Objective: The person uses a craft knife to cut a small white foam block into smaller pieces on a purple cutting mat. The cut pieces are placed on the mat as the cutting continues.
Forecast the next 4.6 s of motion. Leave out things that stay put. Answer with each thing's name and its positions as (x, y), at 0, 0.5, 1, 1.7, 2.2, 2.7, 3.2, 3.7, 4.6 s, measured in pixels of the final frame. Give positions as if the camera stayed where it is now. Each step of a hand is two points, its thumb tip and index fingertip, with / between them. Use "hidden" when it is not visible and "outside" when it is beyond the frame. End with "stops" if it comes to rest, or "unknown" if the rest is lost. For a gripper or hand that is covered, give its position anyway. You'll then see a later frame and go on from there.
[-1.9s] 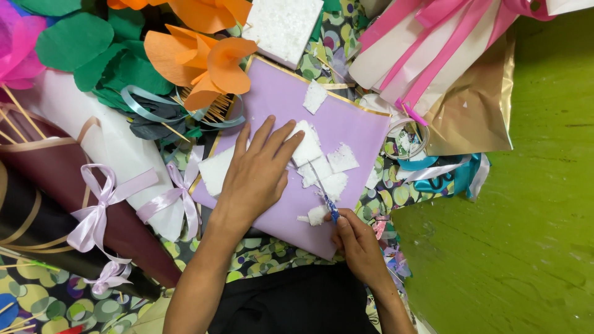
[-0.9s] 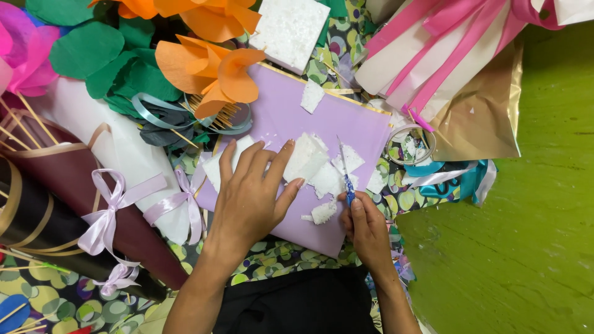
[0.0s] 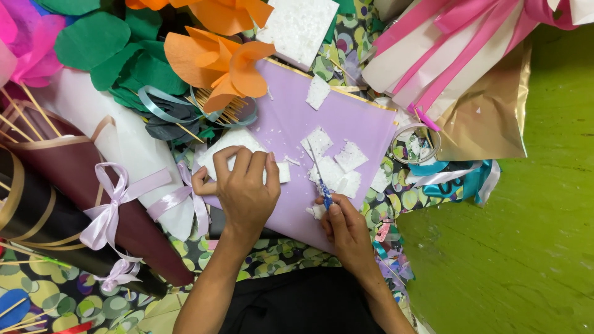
blue craft knife: (326, 195) (303, 201) (303, 204) (301, 198) (301, 196) (306, 202) (313, 212) (300, 196) (303, 205)
left hand: (269, 155)/(267, 164) (268, 151)/(267, 173) (264, 155)/(265, 175) (261, 155)/(262, 178) (264, 158)/(266, 172) (262, 154)/(263, 169) (259, 152)/(259, 172) (261, 159)/(262, 180) (261, 156)/(261, 179)
right hand: (335, 204)/(315, 203) (313, 213)/(294, 209) (311, 216)/(298, 214) (306, 209)/(297, 216) (307, 206)/(300, 213) (313, 212)/(304, 221) (319, 223)/(310, 230) (307, 205)/(296, 215) (308, 214)/(299, 221)

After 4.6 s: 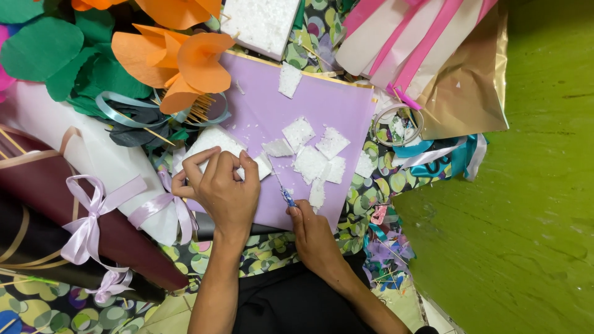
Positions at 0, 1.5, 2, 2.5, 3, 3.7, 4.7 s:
blue craft knife: (289, 199) (313, 194) (315, 188) (343, 174) (372, 139) (348, 140) (348, 140)
small white foam block: (258, 167) (273, 168) (273, 165) (277, 167) (276, 168) (258, 185) (259, 185)
pile of white foam scraps: (314, 158) (314, 158) (314, 158) (314, 158) (314, 158) (314, 158) (341, 168)
left hand: (237, 155)/(239, 178) (296, 187)/(293, 184) (286, 180)/(293, 183) (277, 176)/(283, 172) (283, 184)/(278, 170) (264, 202)/(261, 183) (265, 202)/(263, 184)
right hand: (293, 209)/(286, 215) (325, 200)/(301, 200) (327, 196)/(304, 204) (356, 188)/(330, 191) (373, 150)/(383, 139) (360, 181)/(367, 158) (301, 186)/(295, 174)

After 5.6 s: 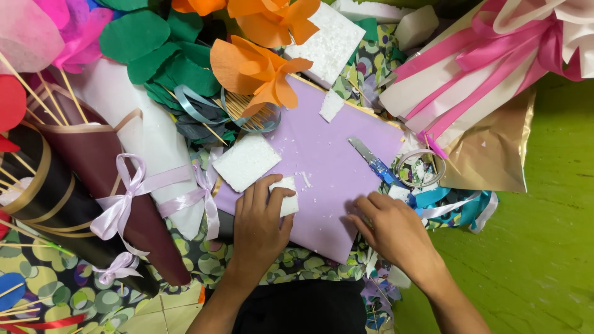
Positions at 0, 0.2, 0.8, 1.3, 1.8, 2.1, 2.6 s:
right hand: (351, 218)/(355, 210) (328, 146)/(333, 130) (346, 270)/(360, 265) (374, 227)/(392, 232) (389, 291)/(404, 290) (372, 250)/(375, 227) (404, 209)/(417, 202)

